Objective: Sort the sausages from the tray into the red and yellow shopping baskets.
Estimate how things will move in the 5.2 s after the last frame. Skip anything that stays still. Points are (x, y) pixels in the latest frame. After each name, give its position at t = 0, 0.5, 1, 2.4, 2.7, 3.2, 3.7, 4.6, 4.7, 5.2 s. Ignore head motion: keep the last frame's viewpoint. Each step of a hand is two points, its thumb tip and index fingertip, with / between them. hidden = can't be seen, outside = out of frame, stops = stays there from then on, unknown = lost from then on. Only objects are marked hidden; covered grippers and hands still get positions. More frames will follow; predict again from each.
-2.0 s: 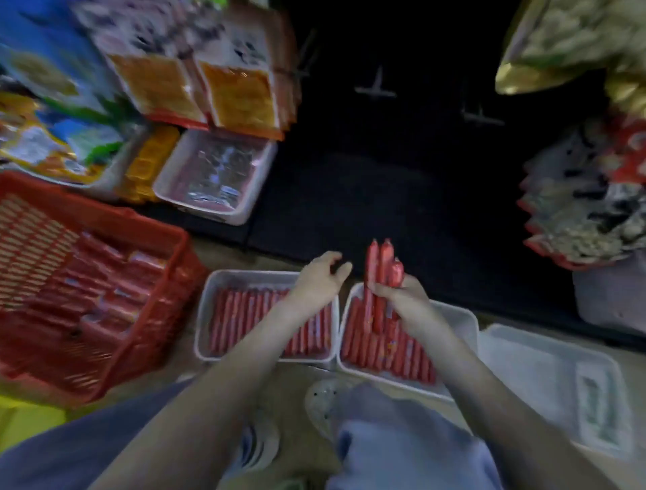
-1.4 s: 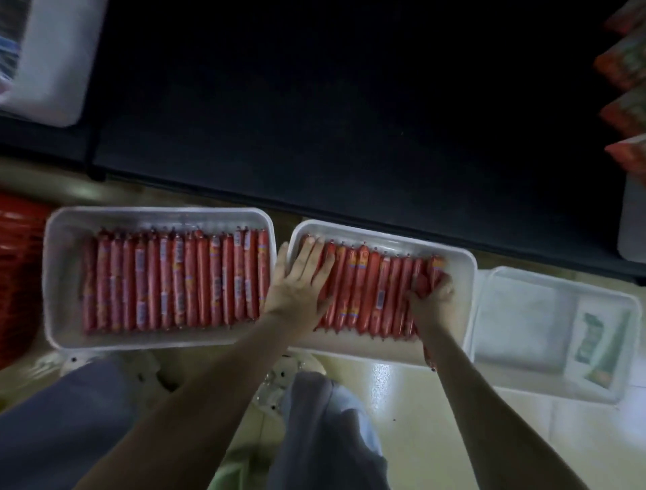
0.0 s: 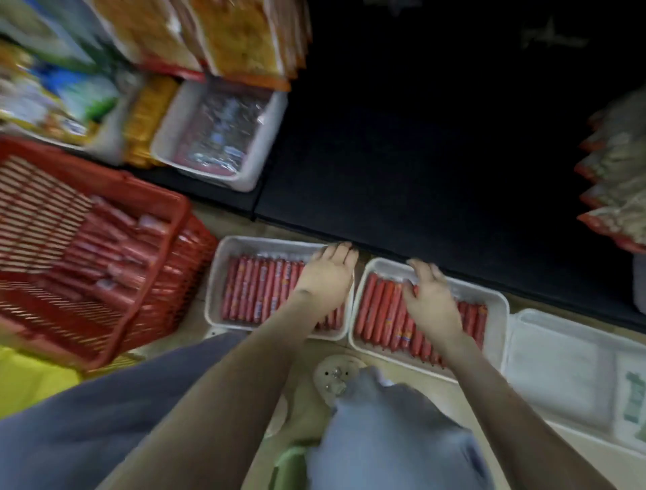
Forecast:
pair of thin red sausages: hidden hidden hidden (12, 263) outside hidden hidden (356, 244) (347, 253) (336, 283)
pair of thin red sausages: hidden hidden hidden (27, 243) outside hidden hidden (403, 244) (399, 266) (374, 305)
left hand: (343, 263)/(350, 235) (34, 222)/(29, 179) outside outside outside unknown
right hand: (408, 279)/(407, 258) (156, 194)/(154, 171) outside (49, 271)/(44, 233) outside unknown

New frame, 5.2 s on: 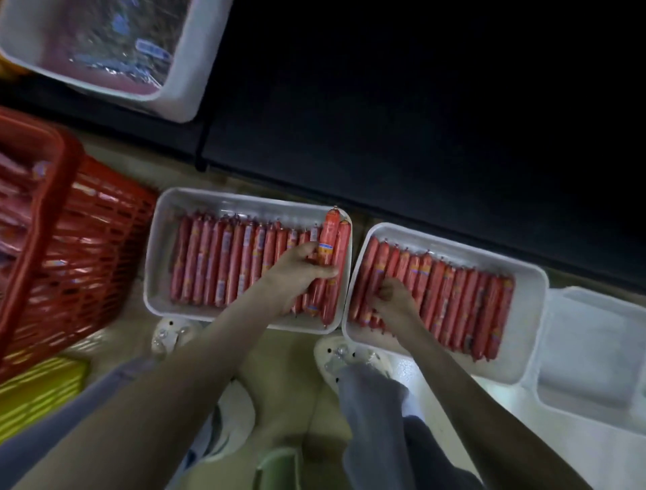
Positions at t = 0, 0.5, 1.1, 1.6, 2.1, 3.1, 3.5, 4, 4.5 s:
pair of thin red sausages: (329, 266) (368, 277) (377, 274) (413, 290) (398, 288) hidden hidden hidden hidden
left hand: (338, 274)/(340, 252) (372, 282)/(374, 265) (381, 289)/(386, 270) (359, 290)/(360, 254) (362, 282)/(355, 237) unknown
right hand: (372, 300)/(377, 288) (371, 278)/(365, 265) (376, 282)/(380, 260) (406, 295)/(418, 276) (382, 286)/(398, 254) unknown

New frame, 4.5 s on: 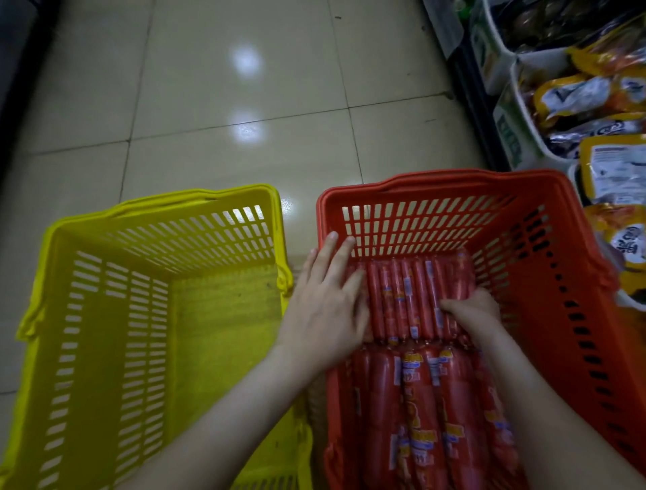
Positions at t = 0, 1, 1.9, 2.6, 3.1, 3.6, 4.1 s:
pair of thin red sausages: (447, 293) hidden outside outside outside outside outside
pair of thin red sausages: (462, 288) hidden outside outside outside outside outside

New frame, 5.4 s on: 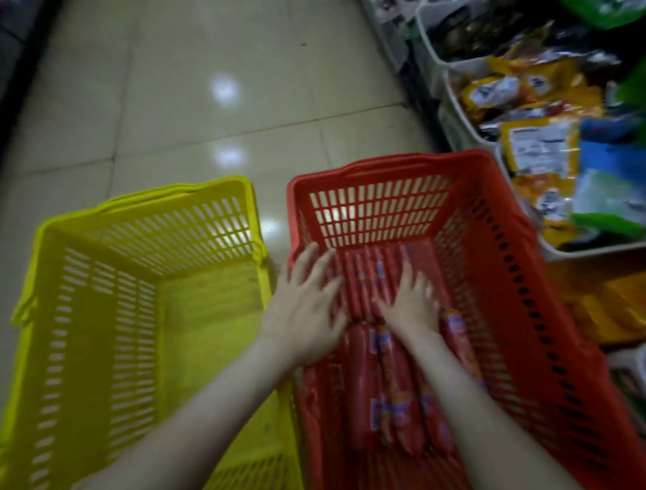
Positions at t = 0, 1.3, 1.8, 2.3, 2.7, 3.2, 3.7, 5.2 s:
bunch of thin red sausages: (394, 278) outside hidden hidden outside outside outside hidden
left hand: (344, 312)/(337, 285) outside unknown
right hand: (375, 298)/(412, 260) outside unknown

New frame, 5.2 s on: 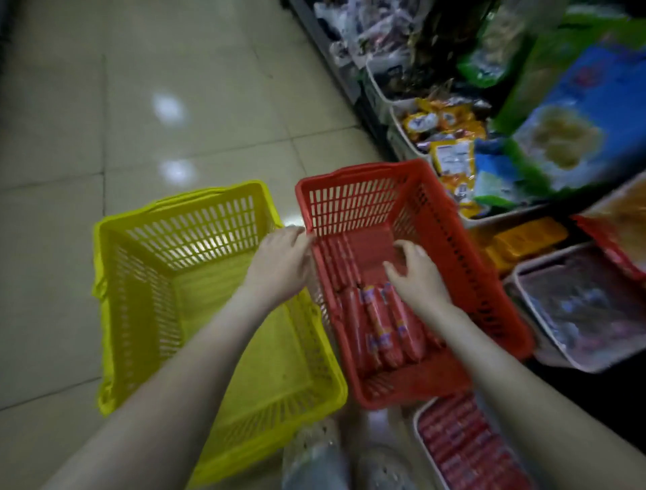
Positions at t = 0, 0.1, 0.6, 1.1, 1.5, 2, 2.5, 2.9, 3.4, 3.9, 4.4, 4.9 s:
pair of thin red sausages: (333, 265) (333, 265) (333, 265) (341, 254) (371, 222) outside hidden outside outside outside outside outside
pair of thin red sausages: (348, 261) (348, 261) (348, 261) (353, 252) (386, 221) outside hidden outside outside outside outside outside
left hand: (305, 259)/(303, 247) (307, 253)/(306, 238) (314, 250)/(320, 236) (314, 251)/(318, 237) (357, 235)/(348, 228) outside unknown
right hand: (384, 263)/(391, 245) (365, 259)/(375, 243) (320, 280)/(342, 243) (346, 269)/(362, 250) (366, 251)/(376, 231) outside unknown

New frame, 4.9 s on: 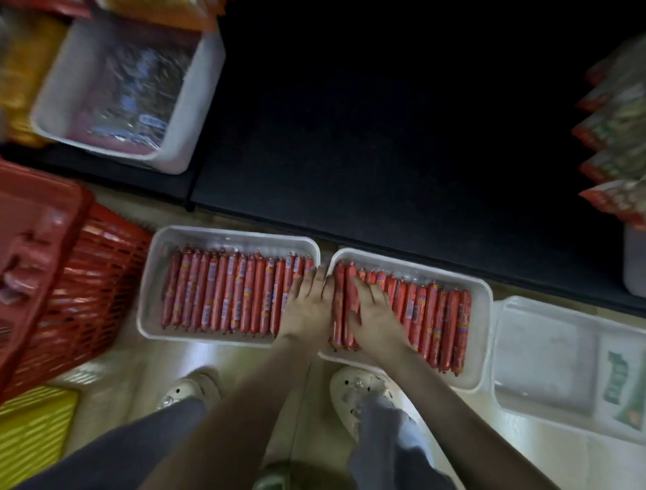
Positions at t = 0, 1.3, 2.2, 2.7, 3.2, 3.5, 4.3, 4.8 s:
single thin red sausage: outside outside outside (198, 256) (268, 270) (279, 258) (354, 297) hidden
left hand: (334, 303)/(328, 263) outside outside (95, 285)/(70, 263) (157, 301)/(163, 270) (99, 280)/(110, 245) (255, 273)/(267, 243) outside
right hand: (349, 303)/(356, 268) outside outside (195, 279)/(195, 271) (263, 286)/(271, 284) (271, 276)/(275, 283) (342, 299)/(354, 271) (59, 231)/(46, 168)

